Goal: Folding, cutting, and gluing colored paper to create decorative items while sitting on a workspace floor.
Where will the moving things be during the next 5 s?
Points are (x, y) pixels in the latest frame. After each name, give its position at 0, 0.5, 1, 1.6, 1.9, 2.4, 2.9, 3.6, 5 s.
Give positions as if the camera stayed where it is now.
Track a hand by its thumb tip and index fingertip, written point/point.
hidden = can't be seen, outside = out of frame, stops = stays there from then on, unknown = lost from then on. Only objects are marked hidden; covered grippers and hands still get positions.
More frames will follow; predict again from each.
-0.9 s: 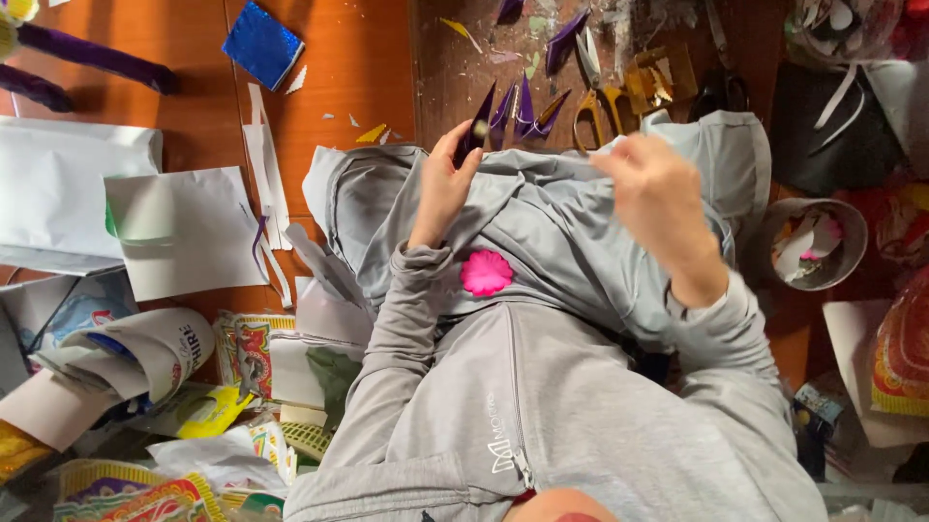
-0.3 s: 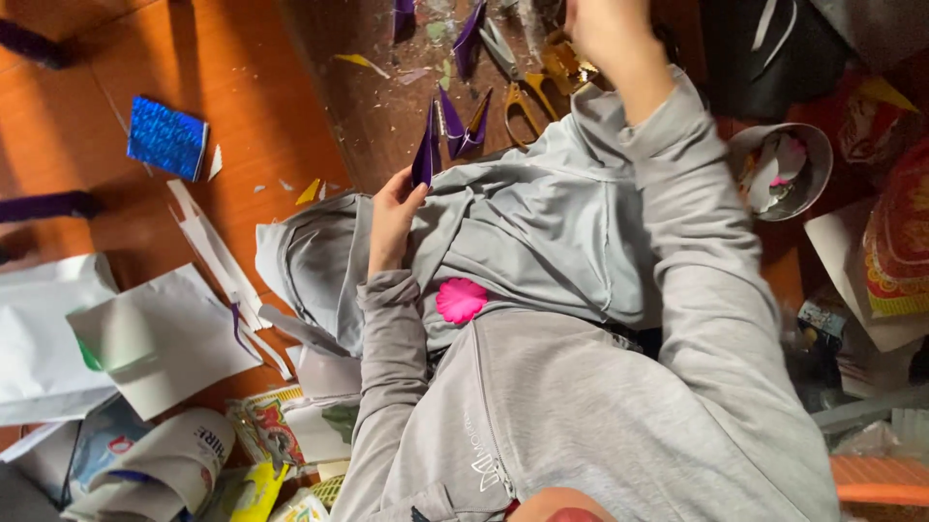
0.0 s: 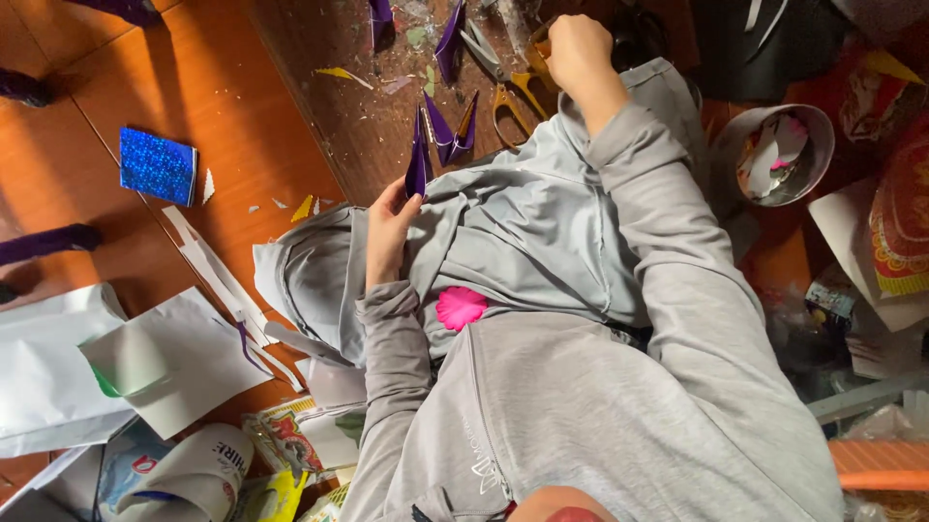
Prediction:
purple folded paper cone: (417, 161) (418, 164) (409, 161) (409, 165) (412, 175) (410, 182) (421, 181) (320, 143) (309, 122)
small gold foil strip: hidden (562, 62) (437, 162) (413, 165) (417, 172) (415, 184) (427, 177) hidden (310, 119)
purple and yellow paper horse: (128, 9) (128, 9) (128, 9) (128, 9) (128, 9) (128, 9) hidden hidden outside
left hand: (420, 199)/(416, 176) (421, 199)/(415, 177) (422, 190)/(410, 165) (411, 188)/(409, 179) (408, 195)/(408, 189) (405, 208)/(405, 198) (427, 234)/(416, 209) (354, 186)/(350, 165) (330, 132)/(333, 129)
right hand: (549, 58)/(553, 47) (562, 54)/(560, 44) (435, 160)/(440, 152) (409, 174)/(405, 170) (412, 184)/(407, 178) (418, 174)/(412, 175) (435, 150)/(429, 150) (428, 139)/(421, 127) (190, 119)/(155, 93)

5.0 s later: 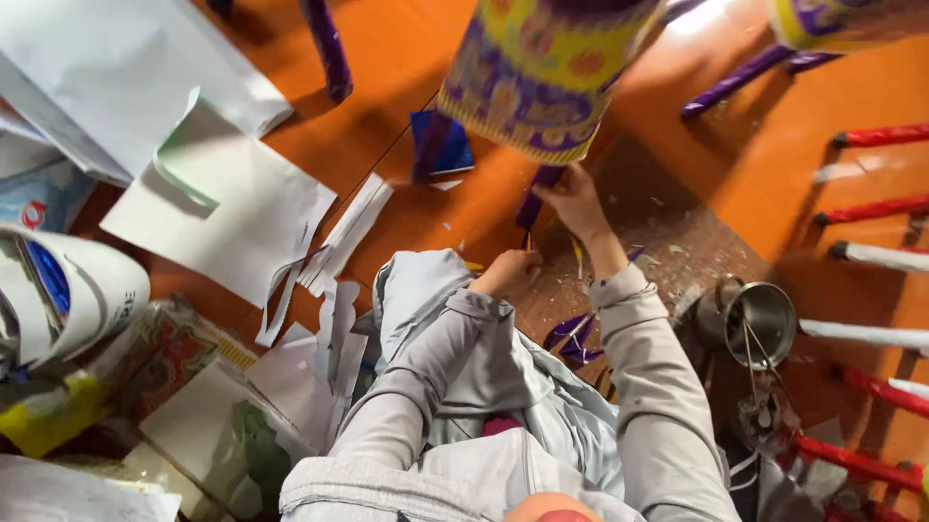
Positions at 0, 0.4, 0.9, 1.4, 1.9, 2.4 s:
purple folded paper cone: (527, 244) (540, 269) (557, 303) (603, 306) (615, 312) (606, 284)
small gold foil strip: (527, 242) hidden hidden hidden hidden (609, 282)
purple and yellow paper horse: (534, 73) (531, 114) (577, 154) stops
left hand: (538, 268)/(538, 268) (543, 314)/(547, 307) (562, 299)/(570, 294) (584, 325)/(608, 316) (584, 320)/(606, 309) (568, 311)/(577, 301)
right hand: (535, 185)/(544, 156) (531, 226)/(541, 193) (676, 356)/(675, 345) (685, 373)/(684, 372) (672, 368)/(678, 367) unknown

